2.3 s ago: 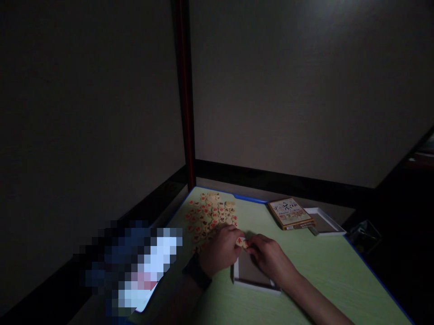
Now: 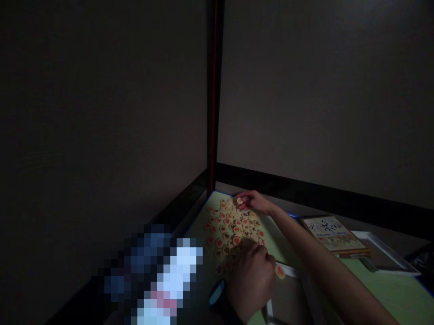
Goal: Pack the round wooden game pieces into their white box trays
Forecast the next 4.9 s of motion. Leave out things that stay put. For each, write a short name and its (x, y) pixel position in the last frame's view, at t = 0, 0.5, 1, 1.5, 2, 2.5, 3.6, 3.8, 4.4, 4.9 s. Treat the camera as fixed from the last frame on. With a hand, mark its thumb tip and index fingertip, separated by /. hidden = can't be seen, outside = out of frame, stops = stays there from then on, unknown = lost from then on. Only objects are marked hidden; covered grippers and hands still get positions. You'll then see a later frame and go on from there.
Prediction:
round wooden piece with red character: (240, 200) (273, 222) (307, 290) (293, 281) (281, 273) (288, 278) stops
round wooden piece with red character: hidden hidden hidden hidden hidden hidden (260, 244) (285, 270) (294, 301) (282, 294)
left hand: (269, 271)/(273, 270) (273, 275)/(275, 273) (276, 277)/(276, 272) (275, 275)/(279, 276) (275, 276)/(279, 277) (267, 261)/(264, 252) (257, 245)/(258, 238) (283, 272)/(281, 267) (271, 270)/(274, 265) (270, 271)/(270, 276)
right hand: (240, 201)/(235, 201) (272, 230)/(271, 220) (299, 289)/(299, 290) (289, 279)/(284, 280) (285, 277)/(281, 276) (295, 283)/(294, 280) (313, 273)/(304, 273) (306, 286)/(294, 276) (292, 297)/(279, 293) (283, 297)/(266, 289)

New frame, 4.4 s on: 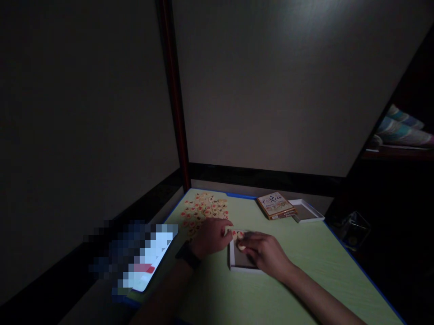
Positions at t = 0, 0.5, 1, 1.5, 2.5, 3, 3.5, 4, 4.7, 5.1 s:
round wooden piece with red character: hidden hidden hidden hidden hidden hidden (222, 209) (241, 235) (234, 243) (234, 242)
left hand: (229, 233)/(233, 230) (230, 235)/(231, 239) (229, 233)/(232, 238) (231, 236)/(230, 239) (210, 215)/(211, 210) (210, 209)/(208, 210) (222, 212)/(224, 206) (242, 242)/(246, 224) (227, 228)/(232, 231) (226, 229)/(232, 232)
right hand: (242, 246)/(236, 247) (237, 249)/(227, 247) (240, 245)/(231, 242) (245, 243)/(238, 242) (250, 233)/(247, 236) (260, 223)/(259, 226) (257, 225)/(255, 228) (248, 242)/(238, 236) (237, 247)/(230, 244) (237, 247)/(230, 242)

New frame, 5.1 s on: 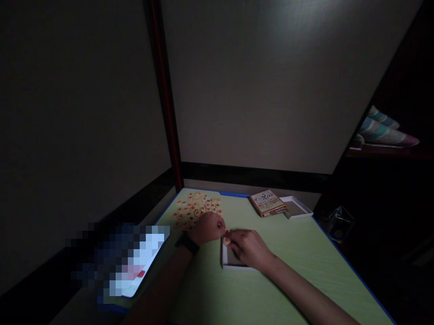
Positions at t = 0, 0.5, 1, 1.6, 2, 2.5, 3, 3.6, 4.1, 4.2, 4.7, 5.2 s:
left hand: (220, 228)/(225, 231) (220, 228)/(225, 230) (218, 221)/(223, 220) (203, 212)/(199, 209) (201, 207)/(200, 206) (200, 207)/(201, 203) (199, 210)/(201, 205) (203, 214)/(202, 210) (194, 208)/(197, 211) (195, 208)/(198, 212) (183, 209)/(184, 212) (176, 207)/(182, 205)
right hand: (231, 245)/(224, 241) (231, 245)/(224, 240) (228, 245)/(224, 239) (231, 247)/(225, 238) (233, 245)/(226, 238) (234, 244)/(227, 237) (236, 246)/(230, 234) (236, 245)/(229, 235) (237, 235)/(235, 234) (237, 234)/(235, 234) (238, 232)/(235, 232) (224, 209)/(219, 206)

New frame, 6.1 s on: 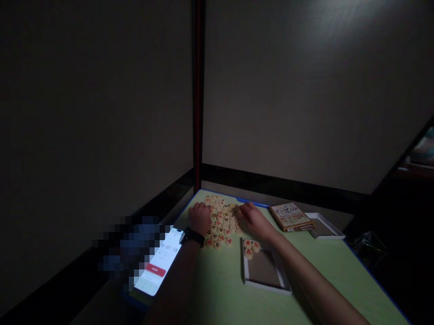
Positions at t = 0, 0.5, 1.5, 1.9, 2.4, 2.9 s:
round wooden piece with red character: (237, 209) (257, 219) (255, 256) stops
right hand: (241, 213)/(238, 216) (256, 221)/(250, 220) (260, 261)/(260, 261) (257, 260)/(259, 261) (260, 262)/(259, 261) (262, 263)/(260, 261)

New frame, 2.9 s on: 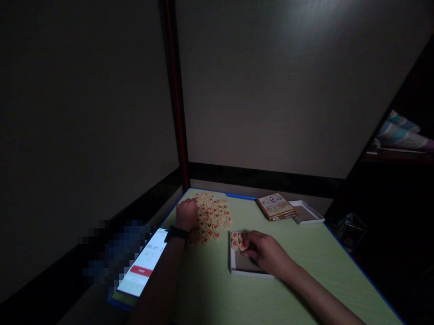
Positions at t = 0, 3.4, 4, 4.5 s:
left hand: (196, 207)/(197, 204) (166, 246)/(169, 228) stops
right hand: (249, 253)/(246, 250) (254, 231)/(250, 232) stops

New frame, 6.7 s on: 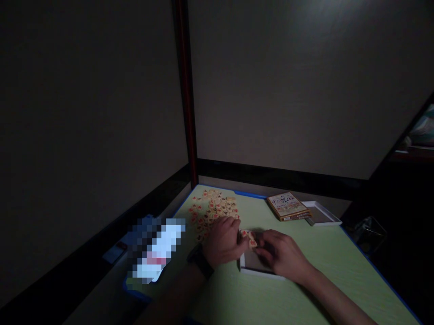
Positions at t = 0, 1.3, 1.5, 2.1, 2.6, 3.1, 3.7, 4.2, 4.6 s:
round wooden piece with red character: hidden (234, 218) (236, 223) (232, 211) (227, 206) (221, 202) (236, 216) (242, 227) (242, 228)
round wooden piece with red character: hidden hidden hidden hidden (238, 217) (238, 217) (256, 243) (246, 256) (243, 253)
left hand: (243, 236)/(240, 229) (232, 221)/(236, 215) (236, 226)/(241, 220) (231, 214)/(233, 209) (211, 198)/(210, 193) (221, 202)/(222, 201) (240, 220)/(241, 216) (245, 230)/(244, 232) (245, 233)/(245, 234)
right hand: (257, 247)/(260, 249) (266, 228)/(265, 233) (266, 229)/(265, 233) (267, 228)/(265, 232) (245, 221)/(235, 216) (242, 220)/(236, 220) (257, 243)/(255, 244) (252, 261)/(250, 263) (251, 257)/(245, 259)

